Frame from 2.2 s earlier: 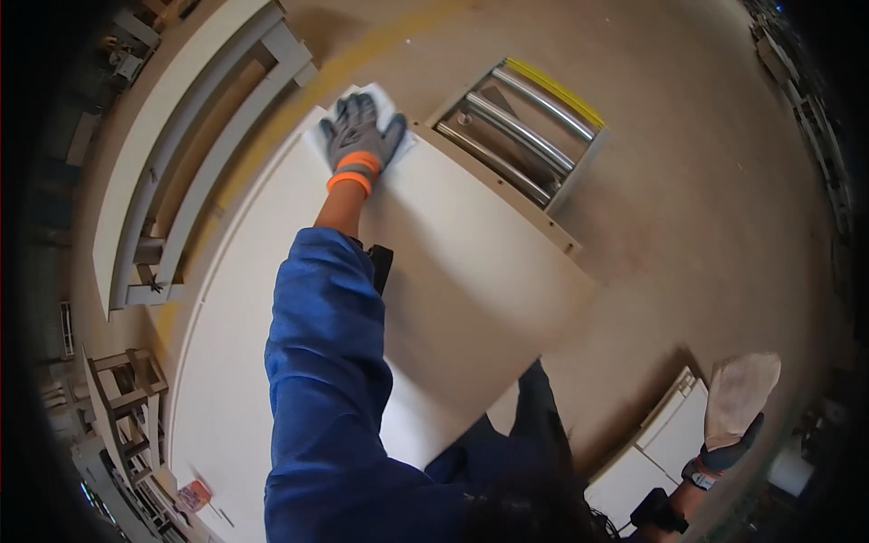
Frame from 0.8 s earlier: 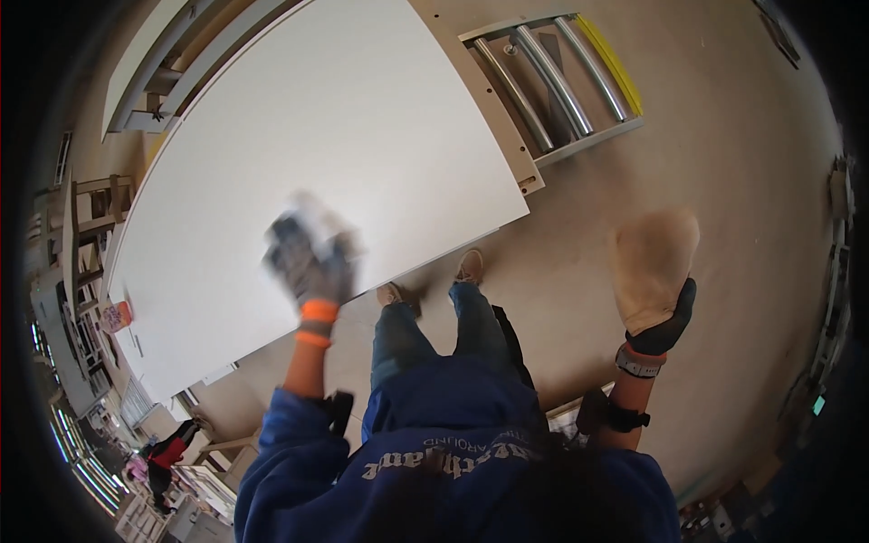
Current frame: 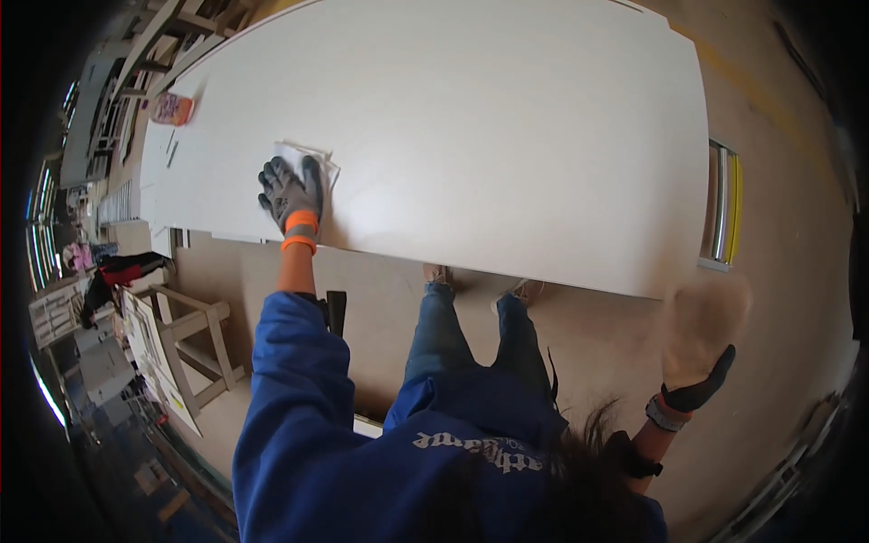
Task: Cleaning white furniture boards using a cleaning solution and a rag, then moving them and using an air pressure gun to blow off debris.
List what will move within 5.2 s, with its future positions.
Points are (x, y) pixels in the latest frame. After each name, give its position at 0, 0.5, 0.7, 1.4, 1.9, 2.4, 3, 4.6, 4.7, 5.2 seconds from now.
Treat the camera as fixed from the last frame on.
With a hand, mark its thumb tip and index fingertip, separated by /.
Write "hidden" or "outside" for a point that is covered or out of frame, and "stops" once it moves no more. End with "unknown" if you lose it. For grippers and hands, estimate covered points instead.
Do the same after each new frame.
white rag: (306, 167) (343, 179) (238, 197) (226, 165) (305, 39) (235, 79) (295, 35) (613, 209) (619, 213) (428, 140)
beige stained rag: (703, 326) (648, 263) (492, 210) (426, 92) (387, 123) (336, 110) (303, 165) (390, 461) (390, 459) (403, 419)
left hand: (328, 150)/(289, 148) (358, 192)/(326, 164) (258, 189)/(234, 182) (244, 163)/(223, 155) (318, 41)/(310, 21) (249, 75)/(238, 63) (317, 38)/(304, 19) (612, 230)/(641, 213) (607, 234)/(635, 217) (396, 83)/(442, 88)
right hand: (728, 355)/(720, 321) (687, 294)/(669, 251) (555, 226)/(517, 187) (475, 80)/(445, 63) (418, 126)/(414, 101) (360, 106)/(362, 88) (317, 187)/(334, 140) (385, 494)/(414, 476) (385, 491)/(414, 474) (420, 466)/(459, 426)

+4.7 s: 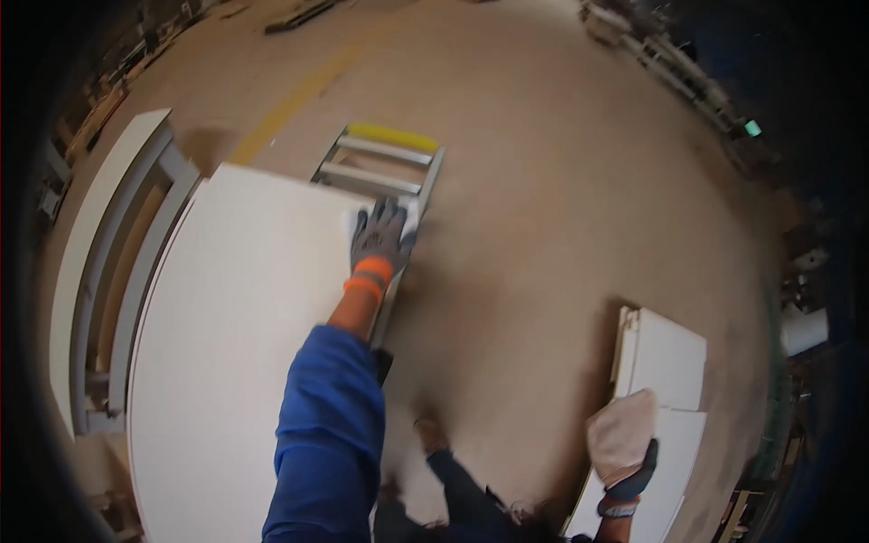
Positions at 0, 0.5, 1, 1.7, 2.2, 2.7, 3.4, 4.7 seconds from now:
white rag: (390, 221) (290, 335) hidden hidden outside stops
beige stained rag: (621, 434) (550, 399) outside outside outside outside outside outside
large white furniture board: (244, 339) (244, 339) (244, 339) (244, 339) (244, 339) (244, 339) (244, 339) (336, 333)
left hand: (404, 232)/(394, 206) (238, 340)/(253, 307) unknown
right hand: (659, 435)/(638, 410) (604, 380)/(557, 345) outside outside outside outside (415, 446)/(416, 444) (413, 375)/(419, 384)

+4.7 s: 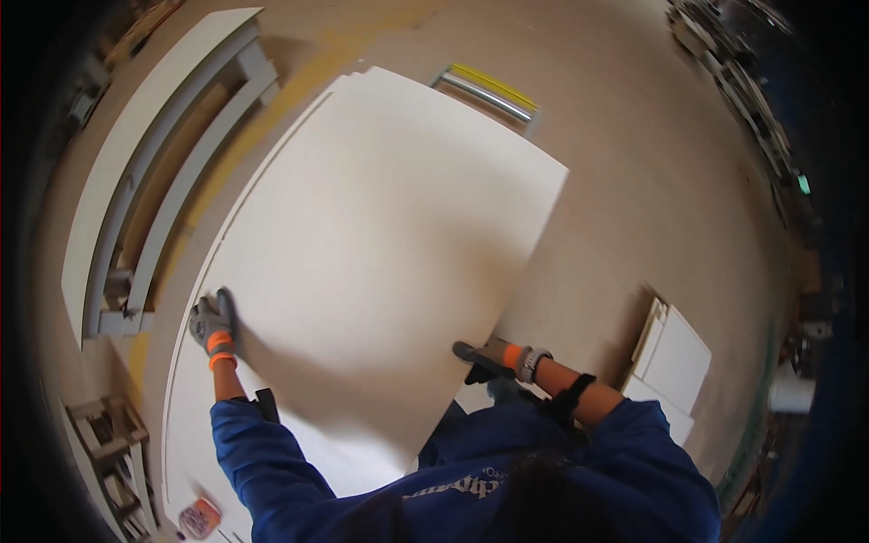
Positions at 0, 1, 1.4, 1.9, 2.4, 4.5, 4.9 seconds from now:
large white furniture board: (373, 271) (384, 279) (396, 251) (582, 139) (804, 261) (749, 316) (731, 328)
left hand: (223, 292)/(205, 298) (226, 349)/(223, 364) (216, 338)/(213, 349) (123, 188)/(115, 257) unknown
right hand: (457, 347)/(457, 353) (495, 353)/(490, 358) (503, 331)/(487, 339) (549, 328)/(563, 292) (706, 352)/(693, 321) (689, 266)/(693, 277) (687, 252)/(686, 273)

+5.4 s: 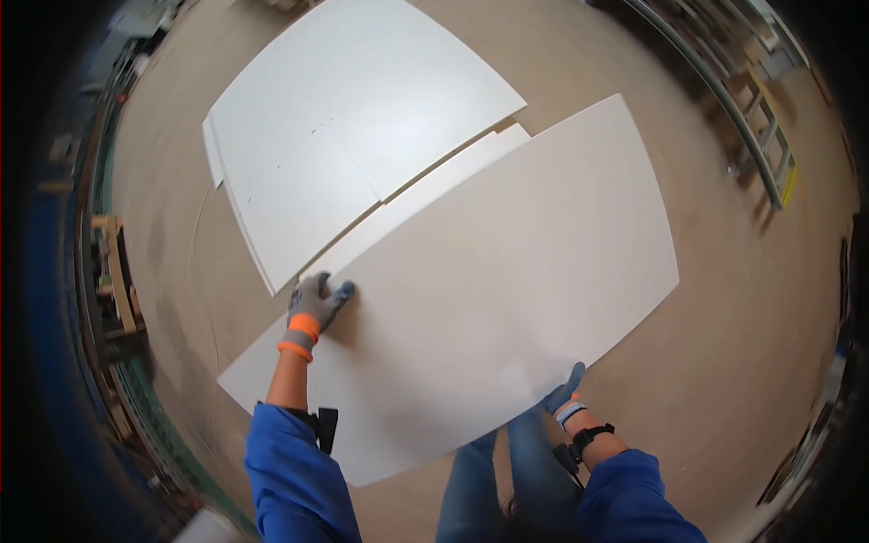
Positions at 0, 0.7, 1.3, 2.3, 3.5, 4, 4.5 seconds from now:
large white furniture board: (475, 299) (480, 266) (455, 266) (409, 290) (412, 283) (391, 286) (369, 309)
left hand: (348, 286)/(324, 279) (354, 275)/(338, 268) (350, 299)/(321, 293) (356, 381)/(330, 399) (419, 375)/(382, 348) (414, 379)/(379, 355) (422, 377)/(390, 353)
right hand: (581, 364)/(547, 354) (555, 355)/(529, 353) (547, 350)/(523, 360) (527, 334)/(514, 346) (467, 346)/(468, 349) (464, 353)/(462, 355) (475, 348)/(466, 346)

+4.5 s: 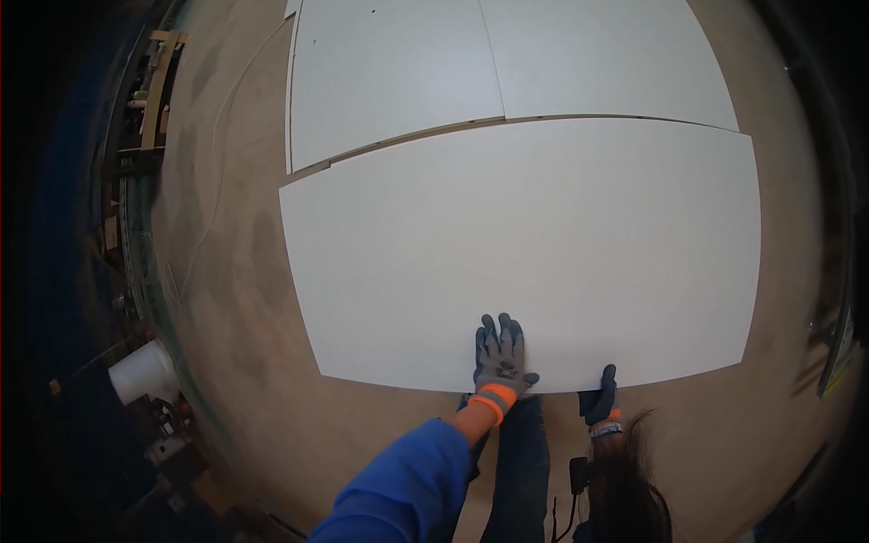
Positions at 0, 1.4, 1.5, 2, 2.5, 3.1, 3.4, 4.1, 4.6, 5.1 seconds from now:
large white furniture board: (523, 251) (542, 258) (542, 257) (561, 243) (561, 243) (561, 243) (561, 243) (561, 243) (561, 243) hidden
left hand: (536, 377)/(511, 324) (400, 353)/(426, 355) (400, 352)/(427, 355) (411, 373)/(406, 388) (749, 186)/(703, 13) unknown
right hand: (613, 368)/(596, 357) (609, 370)/(597, 362) (609, 370)/(597, 362) (582, 490)/(570, 496) (590, 541)/(572, 538) outside (748, 507)/(735, 511) (840, 319)/(836, 324) unknown

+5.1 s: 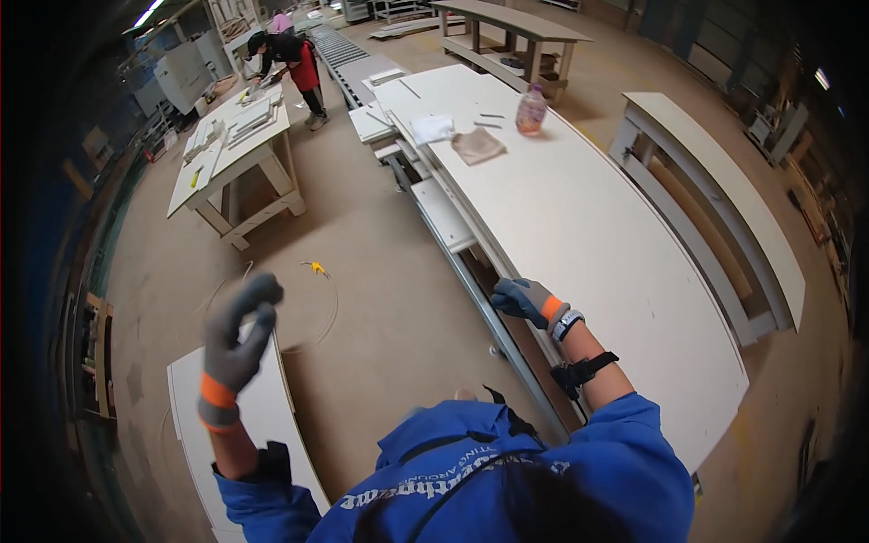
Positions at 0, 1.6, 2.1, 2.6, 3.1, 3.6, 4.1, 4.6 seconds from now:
white rag: (432, 129) (424, 134) (423, 99) (422, 127) stops
beige stained rag: (478, 145) (489, 162) (503, 176) (481, 160) (483, 174) (490, 181) (490, 156) (433, 106)
black blade and small pen-like tool: (489, 119) (489, 119) (489, 119) (489, 119) (484, 117) (481, 118) (452, 104) (402, 106)
left hand: (268, 312)/(268, 280) (424, 138)/(417, 149) (412, 99)/(416, 108) (478, 114)/(482, 102) (481, 126)/(487, 123) (480, 123)/(483, 117) (456, 105)/(456, 108) (406, 106)/(406, 109)
right hand: (497, 282)/(494, 295) (470, 174)/(493, 161) (511, 174)/(516, 178) (491, 153)/(499, 154) (495, 164)/(501, 167) (504, 168)/(507, 166) (500, 136)/(500, 138) (442, 88)/(442, 93)

